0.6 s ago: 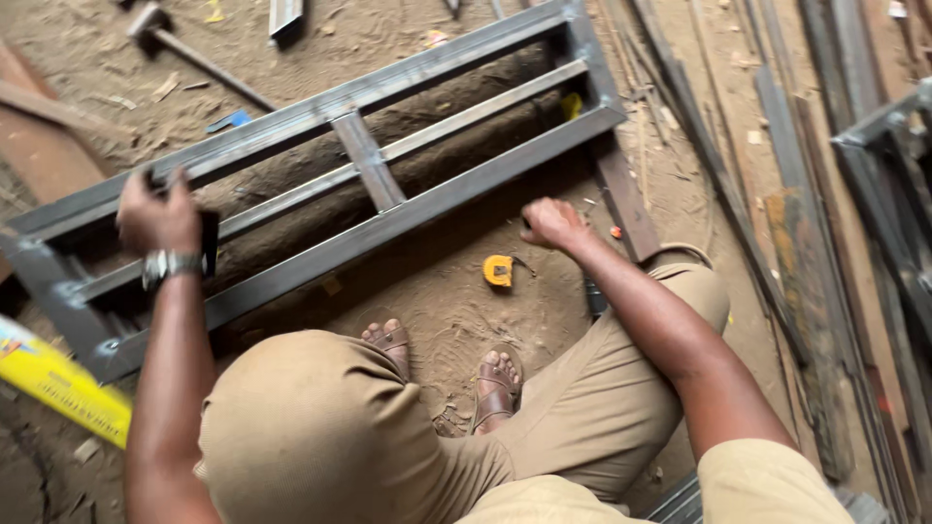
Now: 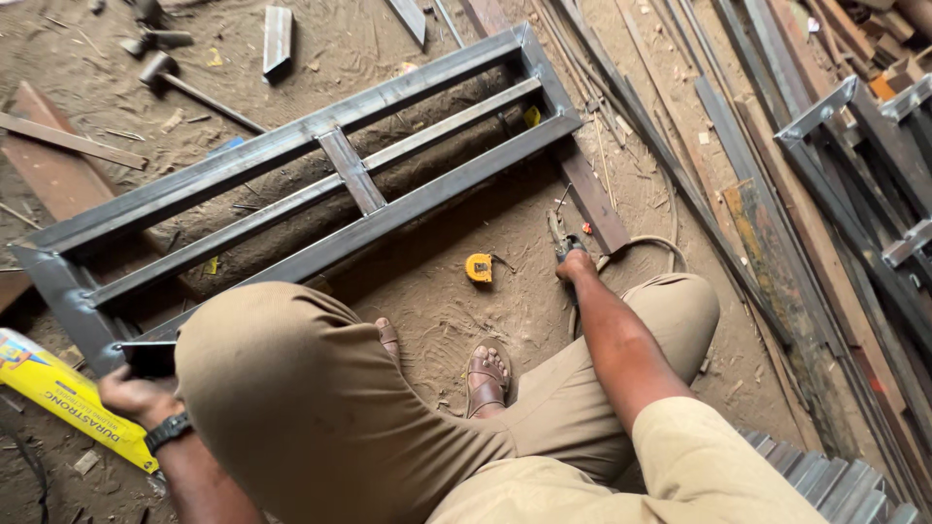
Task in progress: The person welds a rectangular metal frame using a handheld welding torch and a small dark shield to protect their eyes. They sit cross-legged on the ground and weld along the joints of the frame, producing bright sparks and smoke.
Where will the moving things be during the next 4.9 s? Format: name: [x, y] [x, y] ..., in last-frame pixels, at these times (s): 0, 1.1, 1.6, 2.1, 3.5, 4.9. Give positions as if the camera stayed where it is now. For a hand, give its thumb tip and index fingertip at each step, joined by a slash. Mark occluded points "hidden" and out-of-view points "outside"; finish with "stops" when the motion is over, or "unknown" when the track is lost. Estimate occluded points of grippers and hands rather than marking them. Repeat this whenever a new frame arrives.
dark rectangular welding glass shield: [150, 358] [163, 342] [166, 364] [256, 288] [495, 137] [568, 187]
welding torch (electrode holder with cable): [565, 243] [727, 157] [804, 278] [732, 273] [591, 198] [600, 209]
left hand: [114, 354]/[127, 333] [155, 382]/[147, 374] [162, 402]/[149, 399] [239, 323]/[230, 319] [486, 176]/[470, 156] [532, 209]/[531, 190]
right hand: [558, 269]/[571, 259] [713, 173]/[735, 147] [825, 275]/[831, 262] [732, 287]/[748, 253] [558, 227]/[602, 193] [553, 230]/[599, 194]

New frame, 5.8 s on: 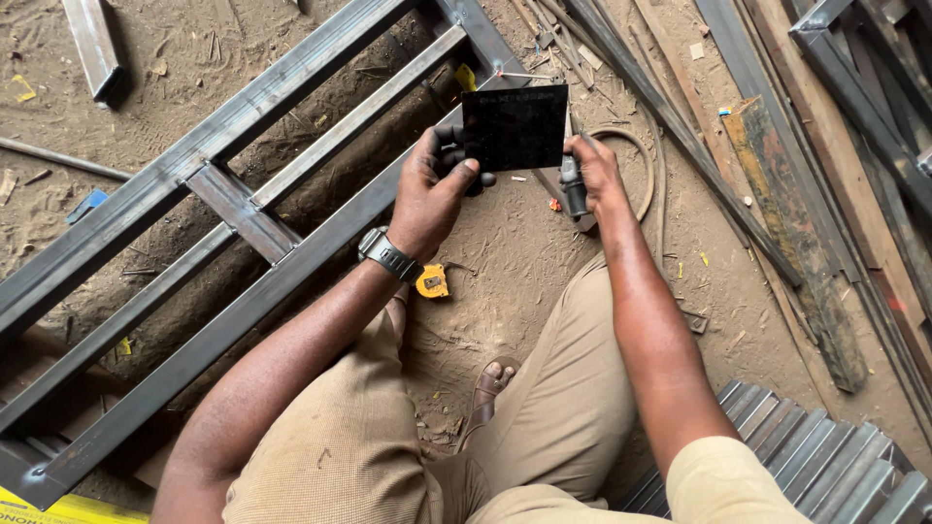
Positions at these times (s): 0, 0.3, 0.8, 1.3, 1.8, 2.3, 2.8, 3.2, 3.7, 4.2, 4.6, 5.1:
dark rectangular welding glass shield: [514, 128] [511, 125] [414, 74] [522, 123] [516, 123] [405, 76] [518, 120] [482, 100] [465, 89] [514, 121] [417, 78] [519, 115]
welding torch (electrode holder with cable): [572, 175] [566, 135] [564, 127] [576, 132] [575, 133] [567, 127] [578, 132] [569, 127] [567, 129] [574, 134] [567, 130] [578, 131]
left hand: [474, 163]/[470, 137] [471, 161]/[466, 136] [415, 135]/[397, 118] [480, 163]/[477, 130] [476, 162]/[471, 133] [411, 133]/[388, 117] [476, 161]/[472, 131] [457, 150]/[445, 123] [442, 143]/[429, 118] [474, 162]/[468, 136] [417, 141]/[394, 118] [478, 158]/[473, 125]
right hand: [566, 143]/[569, 139] [533, 174]/[577, 114] [534, 160]/[588, 112] [537, 164]/[578, 113] [539, 169]/[587, 113] [535, 161]/[592, 111] stops

